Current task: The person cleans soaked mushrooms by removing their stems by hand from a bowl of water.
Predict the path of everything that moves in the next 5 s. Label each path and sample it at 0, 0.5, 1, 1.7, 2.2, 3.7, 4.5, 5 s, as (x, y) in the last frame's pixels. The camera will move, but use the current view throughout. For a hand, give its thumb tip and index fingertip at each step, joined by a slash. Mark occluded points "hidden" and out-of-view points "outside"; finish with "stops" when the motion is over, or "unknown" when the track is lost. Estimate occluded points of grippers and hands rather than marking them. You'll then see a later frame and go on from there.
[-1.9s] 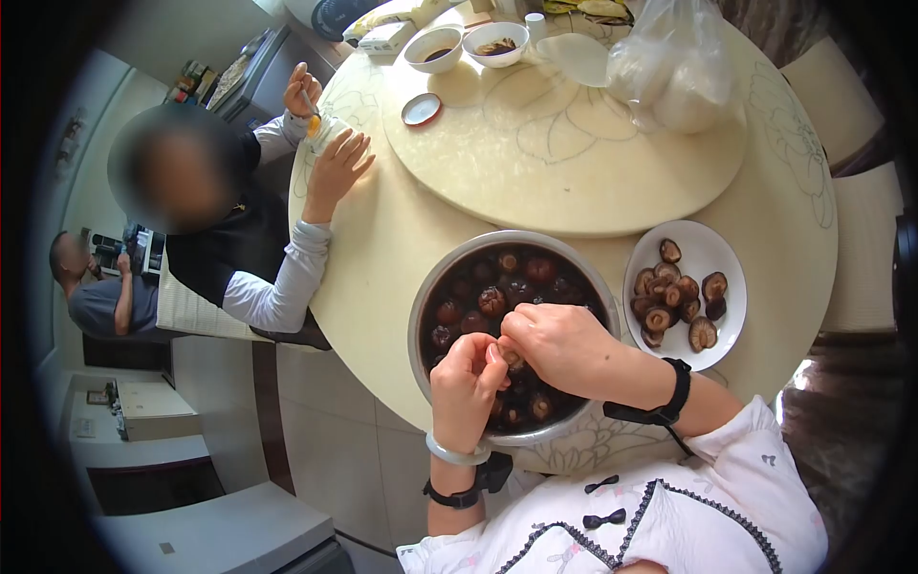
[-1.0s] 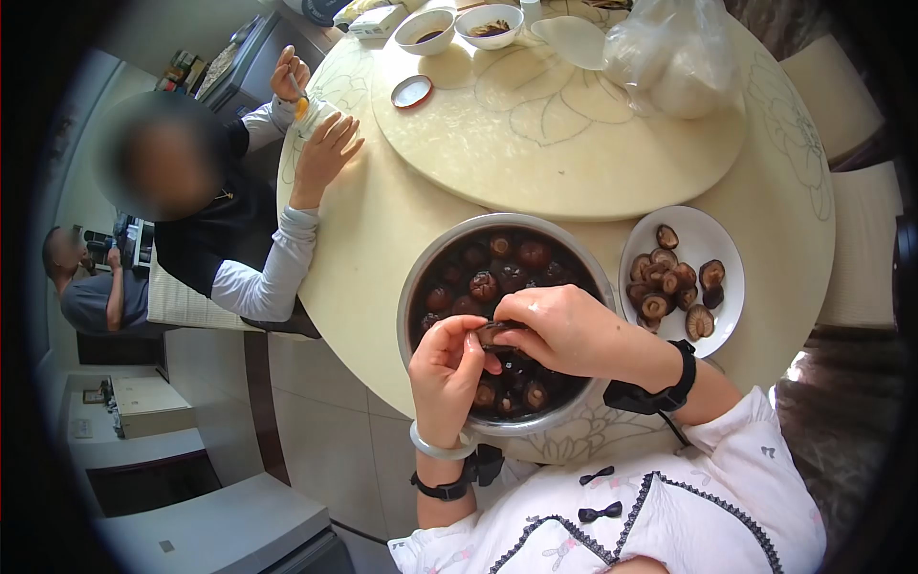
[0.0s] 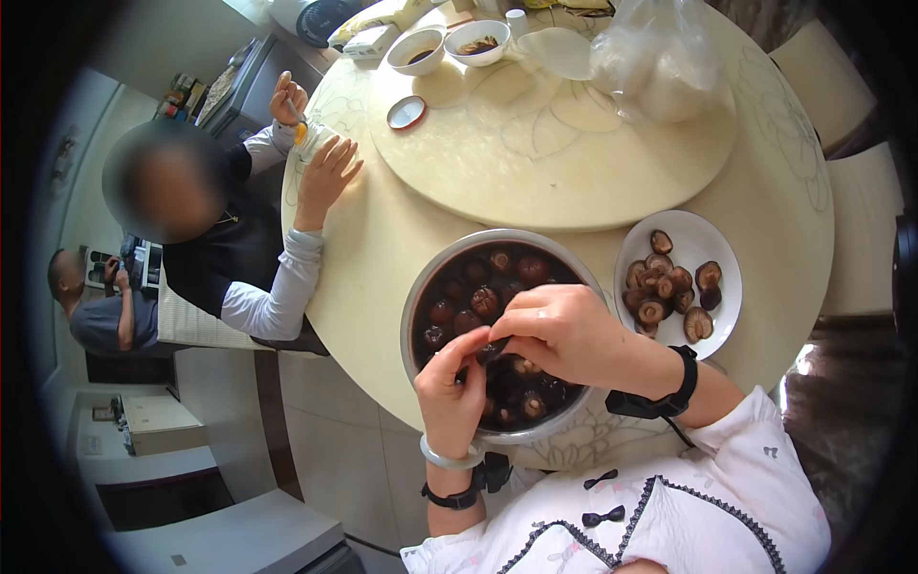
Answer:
left hand: (477, 354)/(482, 331) (504, 359)/(498, 332) (490, 352)/(492, 338) (499, 357)/(493, 355) (496, 364)/(490, 357) (495, 358)/(481, 338) (484, 350)/(486, 342) (499, 351)/(494, 342)
right hand: (510, 348)/(507, 337) (640, 278)/(642, 271) (518, 354)/(506, 333) (519, 341)/(516, 330) (519, 346)/(510, 343) (505, 333)/(508, 323) (505, 348)/(512, 342) (516, 353)/(517, 340)

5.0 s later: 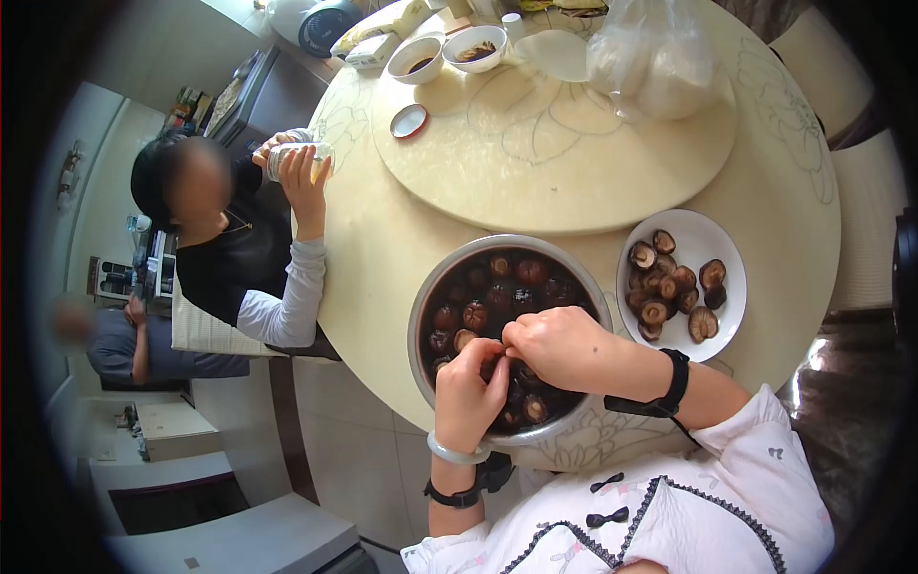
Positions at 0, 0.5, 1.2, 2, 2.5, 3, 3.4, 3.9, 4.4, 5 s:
small soaked shiitake mushroom: (508, 354) (508, 357) (504, 356) (503, 360) (502, 345) (493, 364) (494, 351) (498, 341) (492, 356) (486, 357)
left hand: (503, 355)/(498, 345) (499, 352)/(495, 342) (499, 351)/(495, 346) (497, 352)/(497, 346) (495, 347)/(489, 332) (483, 350)/(487, 346) (492, 354)/(490, 331) (495, 355)/(487, 321) (475, 347)/(487, 334) (475, 348)/(471, 335)
right hand: (520, 356)/(521, 343) (520, 351)/(526, 344) (517, 348)/(519, 338) (505, 346)/(521, 342) (524, 343)/(525, 335) (499, 363)/(514, 350) (507, 341)/(509, 334) (521, 347)/(518, 336) (509, 346)/(507, 336) (503, 357)/(492, 345)

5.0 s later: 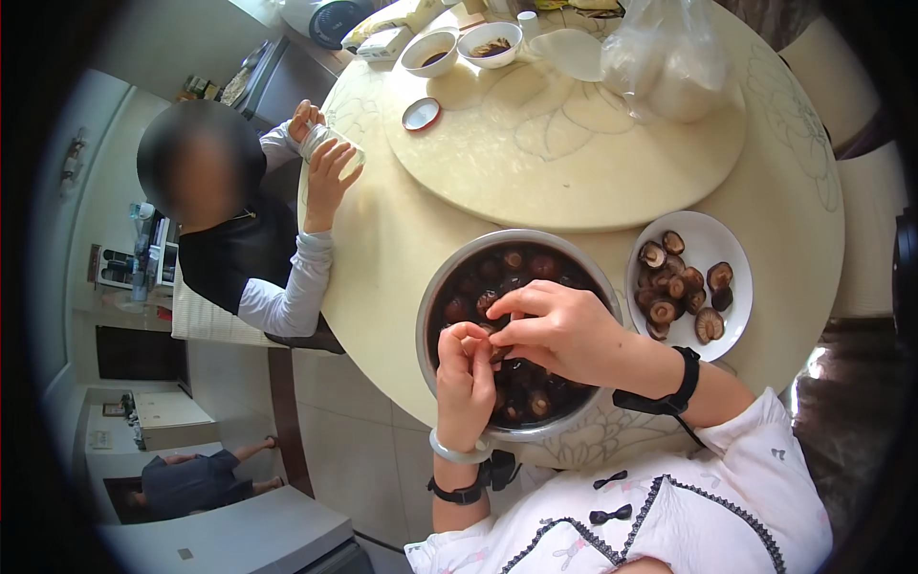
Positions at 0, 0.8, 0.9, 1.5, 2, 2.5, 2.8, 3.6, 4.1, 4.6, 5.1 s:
small soaked shiitake mushroom: (496, 352) (515, 347) (517, 347) (512, 339) (526, 350) (520, 340) (508, 338) (516, 352) (518, 344) (519, 346) (515, 359)
left hand: (485, 342)/(481, 329) (499, 346)/(496, 334) (496, 346)/(492, 334) (498, 345)/(498, 337) (511, 351)/(507, 338) (496, 345)/(496, 333) (502, 353)/(497, 333) (496, 353)/(480, 333) (515, 361)/(508, 327) (503, 361)/(497, 352) (505, 359)/(500, 361)
right hand: (513, 351)/(503, 339) (516, 357)/(512, 341) (516, 359)/(514, 342) (510, 348)/(516, 335) (512, 344)/(520, 333) (525, 351)/(522, 339) (529, 333)/(520, 328) (511, 346)/(519, 335) (520, 359)/(509, 347) (508, 379)/(509, 348) (511, 380)/(510, 362)

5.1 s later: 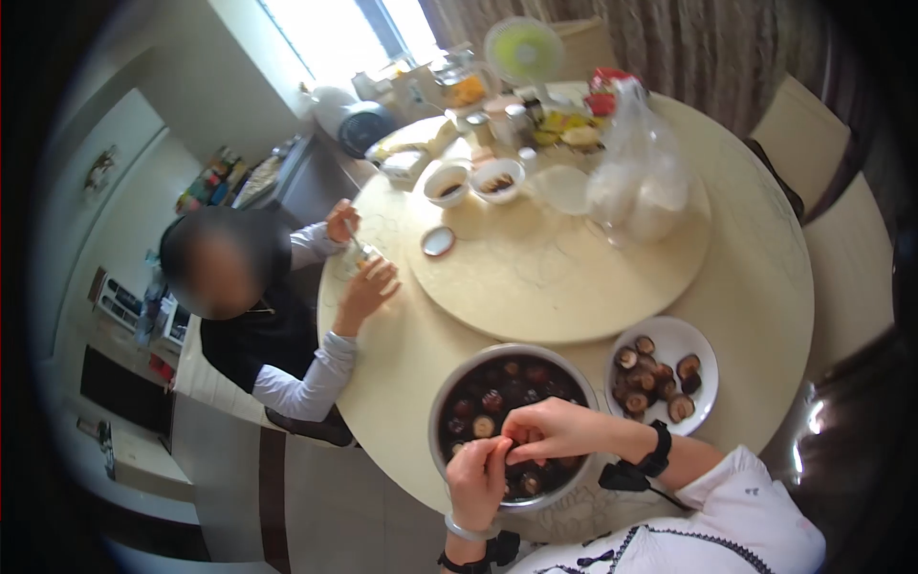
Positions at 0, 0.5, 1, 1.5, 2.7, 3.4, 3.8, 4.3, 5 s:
small soaked shiitake mushroom: (512, 448) (584, 435) (653, 415) stops
large shiitake mushroom with pale underside: (483, 426) (487, 424) (508, 436) stops
left hand: (504, 442)/(501, 444) (481, 434)/(477, 419) (499, 438)/(496, 427) (506, 443)/(504, 431) (514, 449)/(497, 424) (505, 443)/(486, 424) (500, 445)/(487, 425) (498, 441)/(485, 425) (499, 433)/(481, 419)
right hand: (510, 457)/(509, 445) (619, 376)/(640, 368) (517, 441)/(523, 422) (531, 433)/(525, 424) (520, 440)/(520, 432) (521, 434)/(521, 429) (523, 437)/(522, 431) (519, 434)/(522, 432) (514, 435)/(520, 431)

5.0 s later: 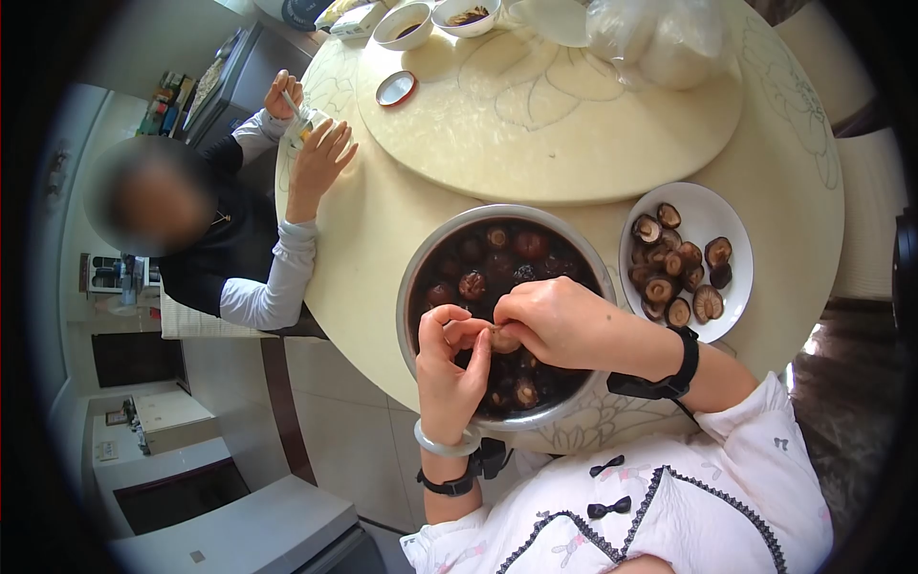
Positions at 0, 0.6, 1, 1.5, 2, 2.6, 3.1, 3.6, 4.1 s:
large shiitake mushroom with pale underside: (503, 339) (506, 338) (501, 329) (503, 322) (495, 323) (506, 339) (495, 317) (502, 326) (495, 327)
left hand: (486, 330)/(461, 313) (490, 337)/(482, 312) (499, 336)/(490, 322) (494, 328)/(488, 321) (481, 331)/(482, 318) (493, 333)/(481, 314) (505, 335)/(479, 293) (497, 334)/(490, 320) (499, 337)/(500, 308)
right hand: (505, 334)/(512, 327) (512, 337)/(515, 324) (508, 328)/(511, 319) (521, 335)/(518, 322) (505, 319)/(508, 311) (502, 321)/(509, 321) (518, 316)/(519, 314) (503, 325)/(499, 317) (516, 318)/(516, 312)

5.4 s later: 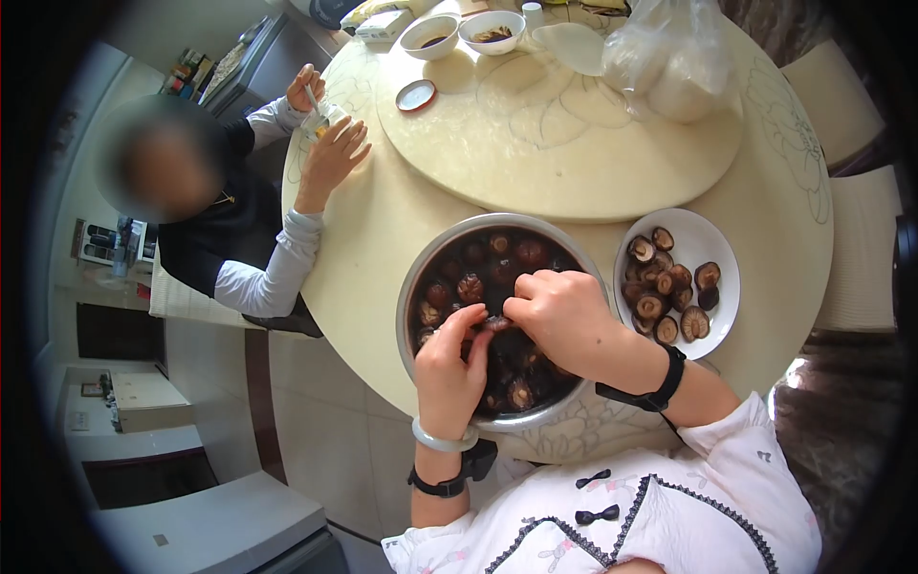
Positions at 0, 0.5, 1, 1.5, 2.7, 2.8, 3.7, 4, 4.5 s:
large shiitake mushroom with pale underside: (495, 324) (489, 331) (489, 320) hidden (641, 275) stops
dark soaked shiitake mushroom: hidden hidden hidden (464, 316) (489, 340) (489, 340) (490, 335) (494, 339) (499, 330)
left hand: (479, 332)/(482, 310) (480, 344)/(480, 336) (455, 334)/(441, 300) (469, 325)/(466, 294) (480, 327)/(485, 328) (479, 325)/(485, 332) (477, 324)/(478, 324) (491, 332)/(488, 325) (492, 333)/(487, 325)
right hand: (525, 319)/(527, 316) (494, 332)/(494, 322) (501, 328)/(510, 322) (606, 278)/(610, 262) (497, 331)/(505, 332) (500, 333)/(508, 329) (502, 328)/(502, 322) (502, 326)/(505, 320) (516, 322)/(507, 316)

